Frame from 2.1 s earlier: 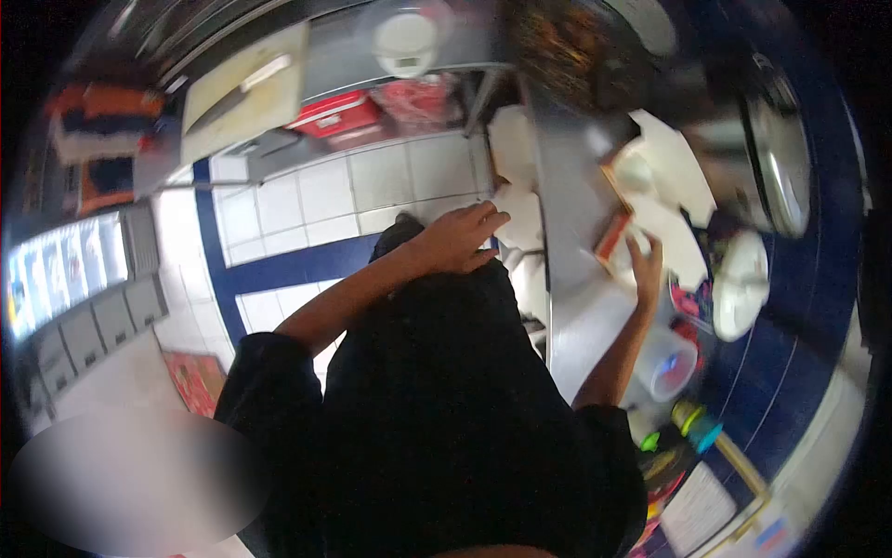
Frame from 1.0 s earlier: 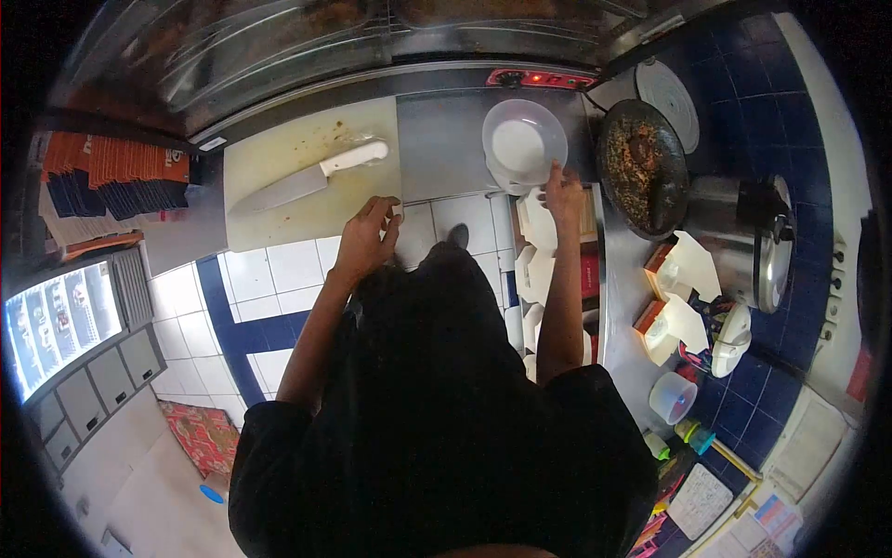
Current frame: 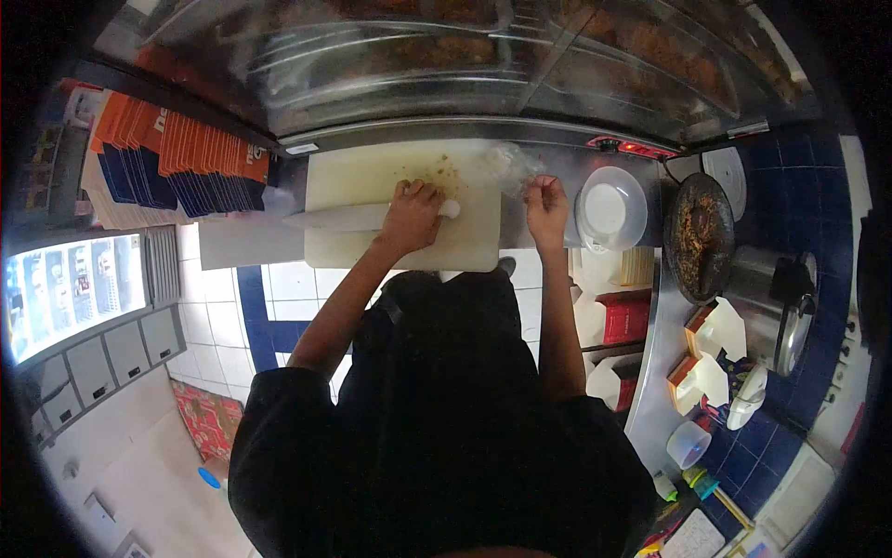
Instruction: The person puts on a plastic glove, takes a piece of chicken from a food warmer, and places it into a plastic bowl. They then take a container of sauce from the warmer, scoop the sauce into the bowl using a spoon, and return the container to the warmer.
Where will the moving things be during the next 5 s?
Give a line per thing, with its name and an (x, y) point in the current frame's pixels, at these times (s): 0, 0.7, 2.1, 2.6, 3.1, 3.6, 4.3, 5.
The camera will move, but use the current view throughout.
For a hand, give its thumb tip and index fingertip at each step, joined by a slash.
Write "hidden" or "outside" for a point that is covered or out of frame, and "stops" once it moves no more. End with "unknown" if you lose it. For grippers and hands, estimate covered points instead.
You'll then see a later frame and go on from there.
left hand: (438, 219)/(439, 197) (460, 191)/(450, 205) (477, 244)/(465, 236) (480, 243)/(476, 229) (460, 239)/(450, 222) (456, 236)/(455, 228) (473, 233)/(467, 221) (312, 147)/(246, 113)
right hand: (529, 180)/(530, 183) (492, 190)/(494, 195) (469, 203)/(458, 194) (498, 183)/(465, 167) (462, 187)/(461, 166) (473, 148)/(435, 133) (485, 131)/(418, 123) (519, 112)/(445, 95)

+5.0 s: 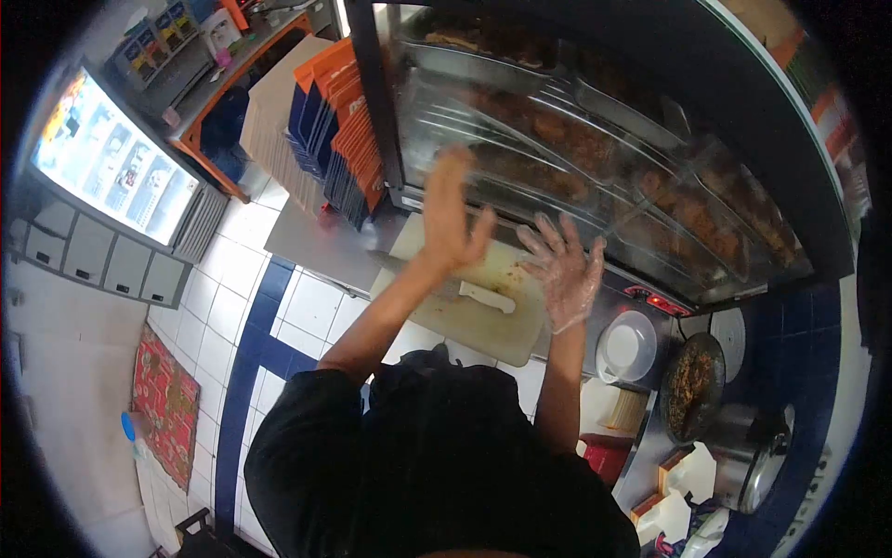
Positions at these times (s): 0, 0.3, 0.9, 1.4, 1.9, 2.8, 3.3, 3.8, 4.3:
sliding glass warmer door: (516, 139) (518, 132) (517, 132) (582, 153) (707, 217) stops
left hand: (489, 205)/(468, 156) (428, 129)/(403, 97) (415, 127)/(401, 97) (490, 162)/(484, 118) (608, 224)/(613, 186) (570, 365)/(589, 359) (588, 389)/(612, 373) (597, 381)/(618, 363) (595, 386)/(619, 364)
right hand: (606, 243)/(560, 215) (590, 250)/(555, 233) (577, 258)/(548, 245) (587, 248)/(565, 229) (595, 106)/(596, 76) (653, 158)/(657, 151) (729, 380)/(742, 372) (712, 378)/(731, 367) (738, 321)/(749, 303)

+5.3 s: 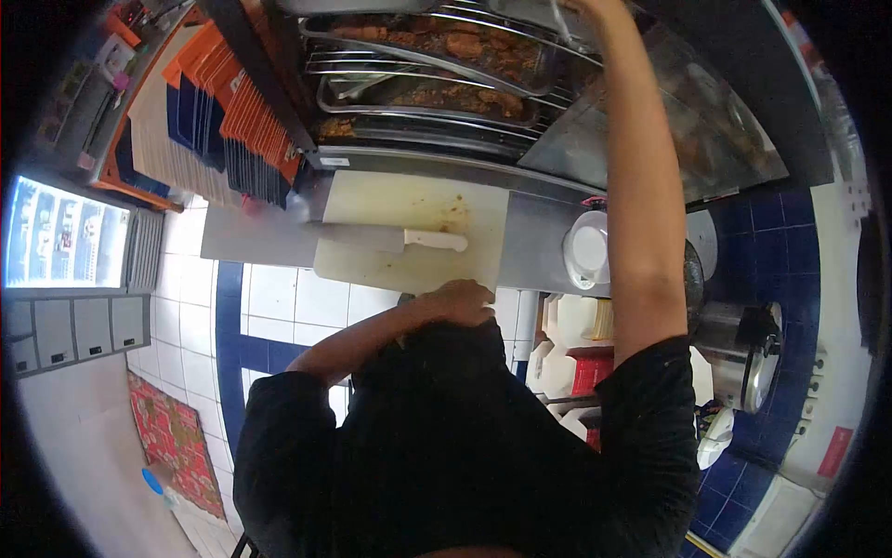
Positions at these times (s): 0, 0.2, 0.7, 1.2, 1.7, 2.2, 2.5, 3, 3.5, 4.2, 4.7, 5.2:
fried chicken pieces: hidden hidden hidden hidden hidden hidden outside (608, 169) (622, 239) (588, 249) stops
left hand: (492, 313)/(492, 304) (458, 304)/(457, 294) (414, 303)/(407, 303) (361, 316)/(356, 319) (365, 334)/(363, 338) (361, 333)/(358, 334) (361, 331)/(359, 331) (360, 331)/(354, 331) (348, 316)/(342, 317) (343, 306)/(336, 307) stops
right hand: outside outside outside outside outside outside outside (626, 178)/(626, 162) (618, 242)/(626, 238) (617, 242)/(619, 239) (617, 232)/(622, 231) (614, 228)/(614, 226)

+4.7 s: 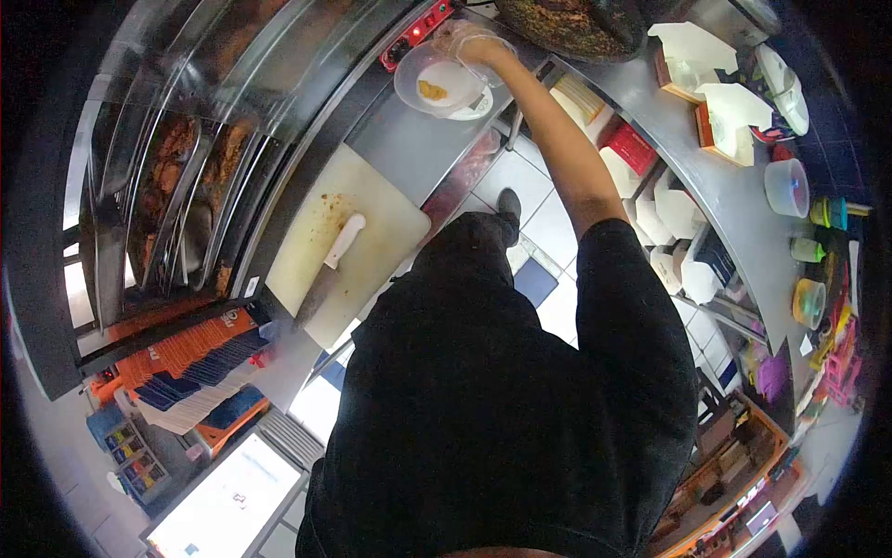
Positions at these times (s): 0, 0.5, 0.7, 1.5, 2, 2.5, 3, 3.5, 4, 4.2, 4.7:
translucent plastic bowl: (439, 78) (439, 78) (439, 78) (439, 78) (439, 78) (439, 78) (439, 78) (439, 78) (448, 76) (449, 77) (500, 31)
fried chicken pieces: (433, 89) (433, 87) (438, 87) (438, 87) (438, 87) (438, 87) (438, 87) (442, 86) (446, 86) (448, 86) (498, 43)
left hand: (389, 330)/(387, 335) (392, 331)/(390, 337) (392, 332)/(390, 337) (392, 327)/(391, 333) (398, 321)/(398, 326) (395, 317)/(400, 316) (407, 337)/(400, 336) (382, 323)/(386, 336) (368, 291)/(373, 307) (372, 282)/(373, 301) (383, 271)/(383, 288)
right hand: (430, 48)/(438, 39) (422, 50)/(426, 46) (422, 26)/(427, 21) (442, 51)/(453, 39) (447, 58)/(458, 51) (452, 55)/(459, 48) (218, 78)/(216, 66) (252, 107)/(247, 99) (480, 77)/(505, 79) (482, 82)/(501, 88) (538, 61)/(543, 69)

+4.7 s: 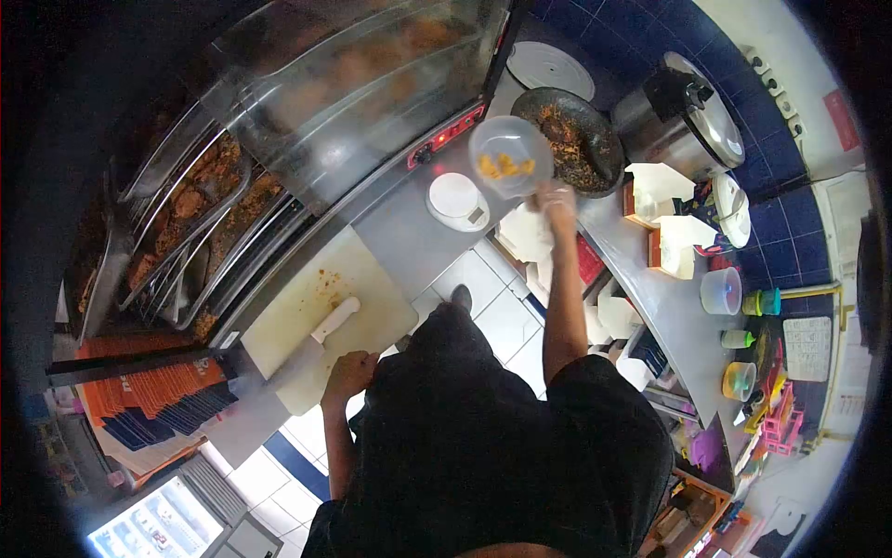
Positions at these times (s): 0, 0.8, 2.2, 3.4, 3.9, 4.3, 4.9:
translucent plastic bowl: (509, 155) (564, 144) stops
fried chicken pieces: (505, 166) (561, 152) stops
left hand: (375, 355)/(368, 369) (385, 315)/(373, 323) unknown
right hand: (534, 189)/(536, 197) (598, 122)/(609, 129) unknown

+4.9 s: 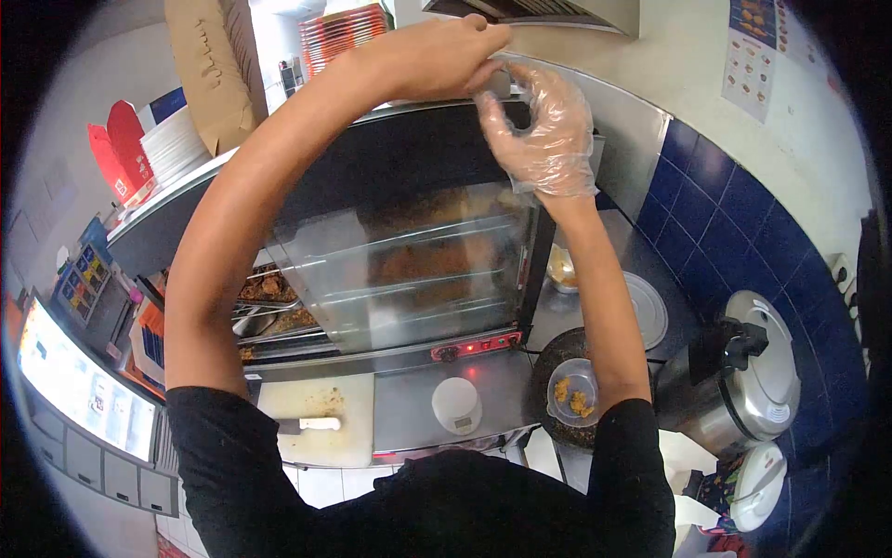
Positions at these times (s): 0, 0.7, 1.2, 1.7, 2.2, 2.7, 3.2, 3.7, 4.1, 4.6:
stack of clear plastic containers: (491, 81) (441, 72) (445, 68) (467, 70) (467, 70) hidden hidden hidden hidden hidden
clear plastic clamshell container: hidden (456, 33) (437, 12) (438, 161) (441, 374) (464, 365) (461, 374) (460, 373) (459, 378) (476, 377)
left hand: (495, 63)/(492, 43) (482, 0)/outside outside unknown

